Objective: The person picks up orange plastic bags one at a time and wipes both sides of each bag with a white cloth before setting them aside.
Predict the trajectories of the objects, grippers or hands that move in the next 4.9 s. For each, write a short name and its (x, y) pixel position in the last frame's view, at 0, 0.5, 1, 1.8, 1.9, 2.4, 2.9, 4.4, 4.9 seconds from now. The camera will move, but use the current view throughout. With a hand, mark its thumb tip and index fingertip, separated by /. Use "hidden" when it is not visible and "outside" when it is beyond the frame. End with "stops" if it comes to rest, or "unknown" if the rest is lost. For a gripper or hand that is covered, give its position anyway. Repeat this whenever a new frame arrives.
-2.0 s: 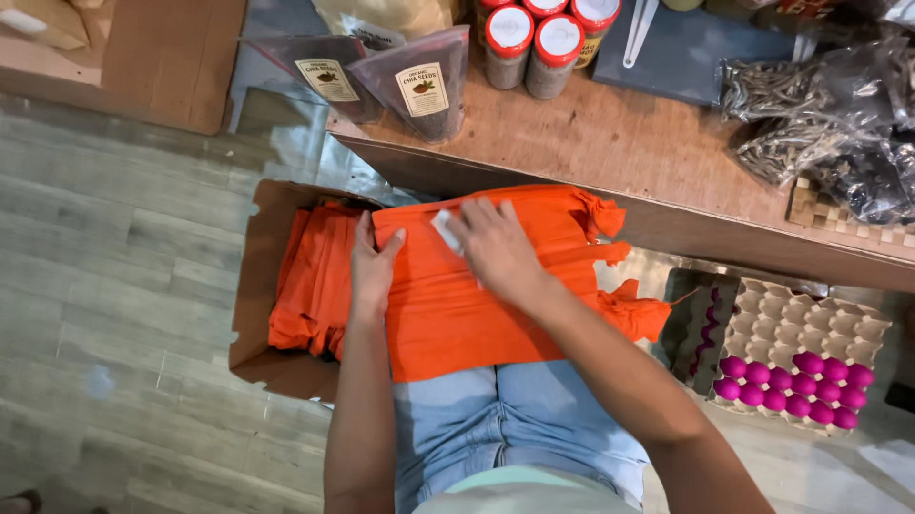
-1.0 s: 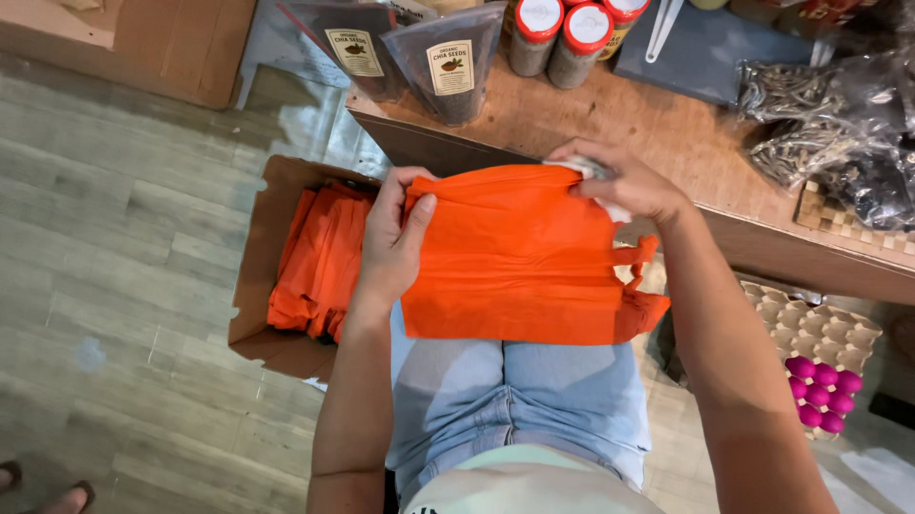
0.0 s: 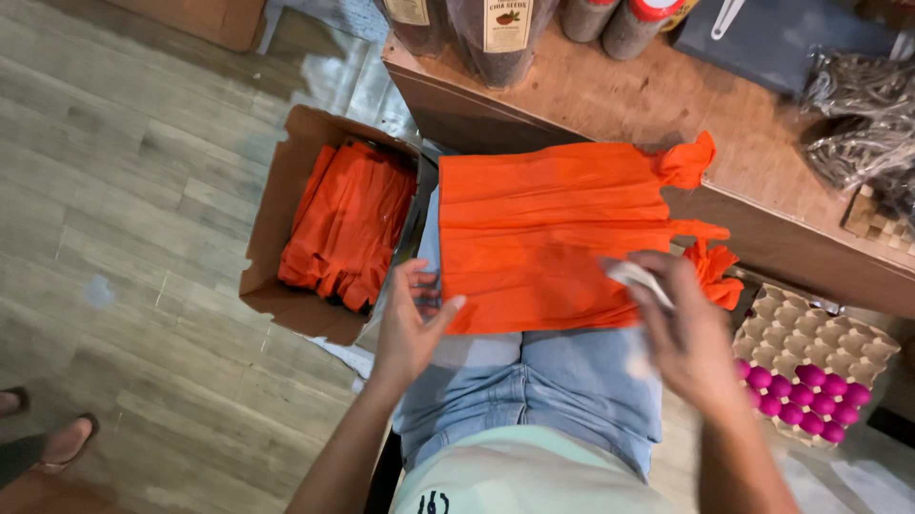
white cloth: (639, 280) (558, 267) (486, 249) (604, 221) (629, 214) (554, 161) (632, 185) (488, 244) (454, 270)
left hand: (460, 301)/(424, 265) (464, 302)/(440, 265) (466, 300)/(451, 259) (471, 217)/(464, 179) (471, 214)/(462, 175) (513, 223)/(481, 179) (516, 226)/(482, 178) (453, 258)/(416, 224) (449, 280)/(426, 231)
right hand: (638, 291)/(637, 258) (575, 286)/(561, 270) (500, 266)/(489, 255) (618, 236)/(611, 226) (636, 235)/(636, 214) (562, 169)/(561, 157) (626, 190)/(629, 187) (504, 254)/(496, 237) (458, 276)/(461, 274)

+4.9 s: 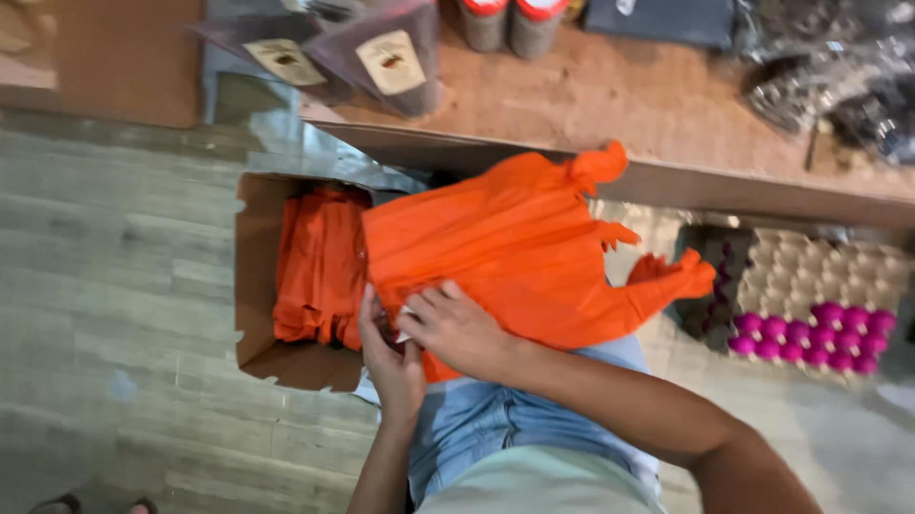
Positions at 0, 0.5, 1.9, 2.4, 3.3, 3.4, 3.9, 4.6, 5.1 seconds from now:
orange plastic bag: (493, 264) (497, 274) (488, 267) (489, 270) (485, 281) (491, 273) (494, 269) (487, 274) (488, 276)
white cloth: (406, 323) (685, 254) (558, 292) (590, 205) (514, 176) (556, 163) (411, 266) (585, 253) (433, 205)
left hand: (406, 331)/(370, 290) (409, 332)/(401, 298) (478, 287)/(430, 235) (480, 336)/(475, 312) (457, 288)/(430, 244) (460, 288)/(432, 243) (376, 253)/(357, 239) (371, 248)/(369, 236) (382, 251)/(365, 242)
right hand: (412, 328)/(414, 325) (683, 246)/(686, 255) (565, 309)/(551, 302) (623, 216)/(630, 195) (544, 174)/(537, 180) (571, 169)/(569, 155) (429, 270)/(413, 253) (594, 270)/(587, 248) (449, 210)/(436, 201)

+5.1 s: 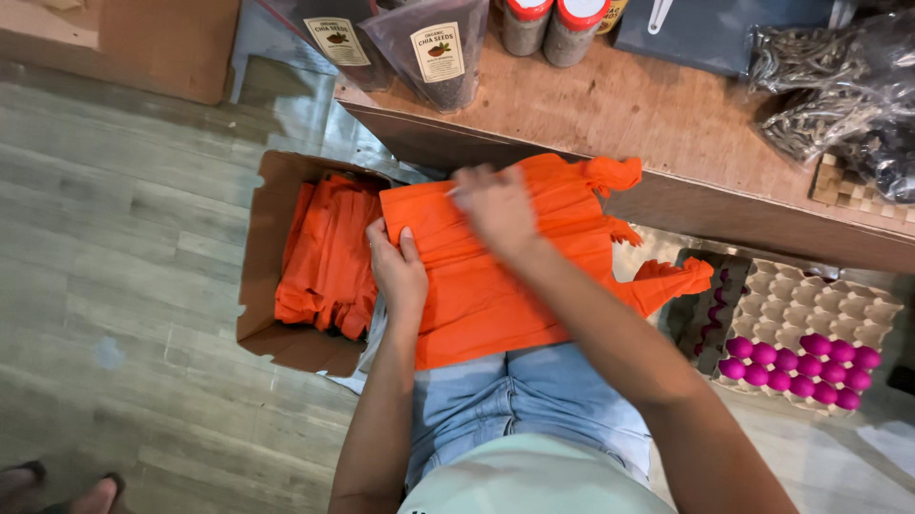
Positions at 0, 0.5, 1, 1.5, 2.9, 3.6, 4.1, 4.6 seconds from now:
white cloth: (456, 193) (581, 164) (432, 198) (443, 335) (510, 274) (455, 218) (436, 227) (400, 321)
left hand: (405, 230)/(389, 220) (402, 241)/(394, 227) (396, 227)/(404, 224) (396, 221)/(402, 221) (522, 282)/(545, 270) (446, 220)/(470, 195) (404, 251)/(435, 211) (379, 332)/(408, 307)
right hand: (471, 199)/(459, 189) (582, 166)/(582, 156) (451, 197)/(440, 170) (463, 359)/(445, 341) (549, 229)/(542, 200) (544, 235)/(540, 203) (545, 237)/(539, 204) (542, 240)/(534, 210)

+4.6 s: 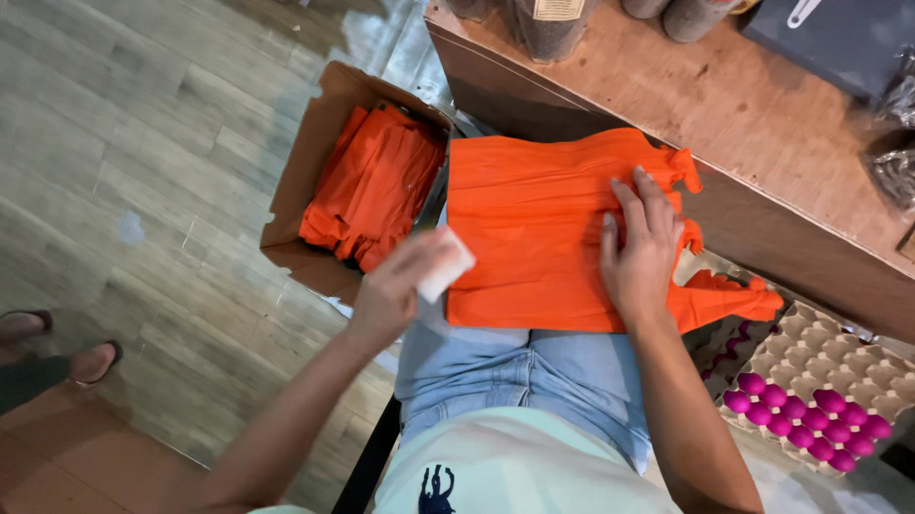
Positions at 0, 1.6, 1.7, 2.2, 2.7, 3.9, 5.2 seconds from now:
orange plastic bag: (550, 236) (565, 238) (567, 237) (563, 230) (578, 236) (550, 227) (560, 234)
white cloth: (445, 264) (653, 169) (662, 173) (575, 275) (824, 278) (498, 296) (577, 188)
left hand: (420, 270)/(456, 253) (543, 206)/(534, 159) (544, 206)/(535, 158) (543, 207)/(537, 160) (553, 211)/(540, 154) (485, 331)/(515, 314) (544, 216)/(571, 177)
right hand: (609, 221)/(612, 186) (658, 187)/(643, 173) (671, 198)/(660, 191) (589, 292)/(580, 263) (853, 287)/(868, 287) (599, 190)/(602, 169) (596, 200)/(600, 174)

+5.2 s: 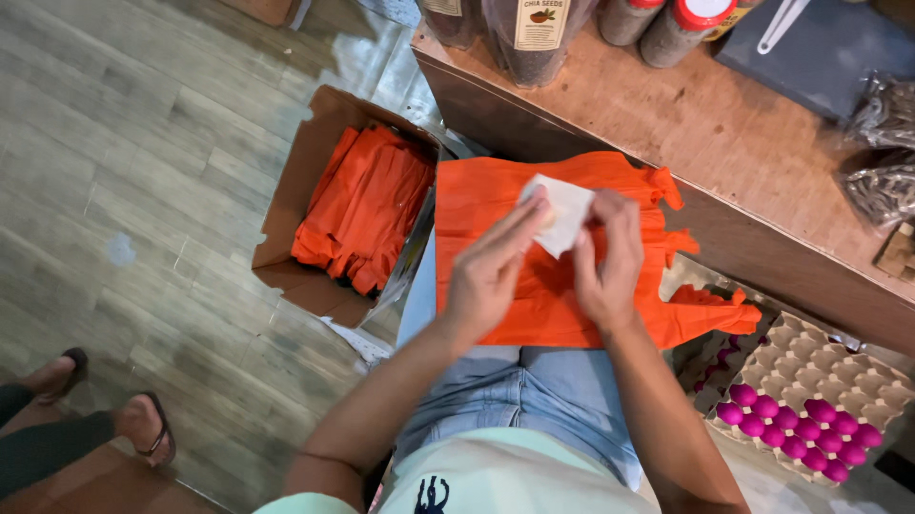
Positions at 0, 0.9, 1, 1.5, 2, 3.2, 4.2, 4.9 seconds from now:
orange plastic bag: (543, 257) (553, 250) (552, 254) (555, 249) (555, 238) (548, 245) (550, 242) (542, 247)
white cloth: (558, 213) (660, 166) (626, 139) (646, 147) (546, 262) (589, 199) (484, 197) (467, 156)
left hand: (526, 241)/(550, 205) (528, 242)/(483, 183) (528, 242)/(484, 183) (529, 241)/(488, 182) (525, 240)/(486, 179) (472, 211)/(442, 170) (490, 262)/(517, 196) (484, 186)/(501, 155)
right hand: (577, 224)/(580, 198) (691, 197)/(680, 180) (654, 182)/(645, 162) (657, 176)/(651, 162) (538, 312)/(535, 296) (562, 242)/(559, 227) (581, 203)/(584, 171) (582, 204)/(588, 175)

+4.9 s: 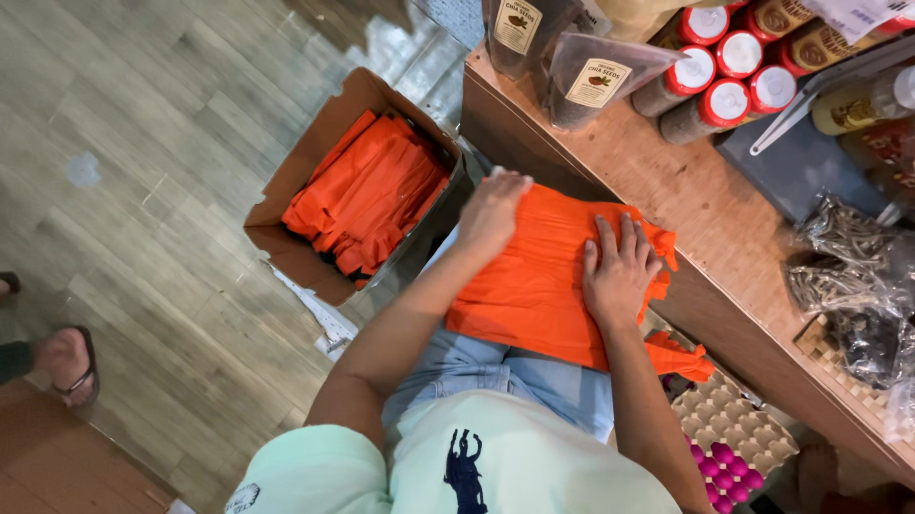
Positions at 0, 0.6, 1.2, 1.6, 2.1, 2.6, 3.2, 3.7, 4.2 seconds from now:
orange plastic bag: (546, 271) (553, 270) (551, 267) (574, 276) (555, 278) (552, 274) (563, 282) (551, 274) (565, 278)
white cloth: (497, 174) (499, 256) (493, 285) (574, 253) (578, 244) (606, 215) (665, 232) (604, 230) (666, 292)
left hand: (507, 205)/(528, 182) (467, 296)/(517, 283) (461, 291)/(494, 284) (554, 246)/(569, 224) (549, 238)/(551, 201) (549, 236)/(549, 199) (550, 236)/(549, 199) (543, 234)/(548, 199) (551, 238)/(552, 199)
right hand: (590, 242)/(600, 218) (592, 243)/(601, 217) (596, 241)/(605, 217) (564, 257)/(575, 251) (579, 281)/(574, 243) (592, 245)/(602, 214) (664, 248)/(653, 254) (613, 269)/(619, 235) (650, 328)/(661, 293)

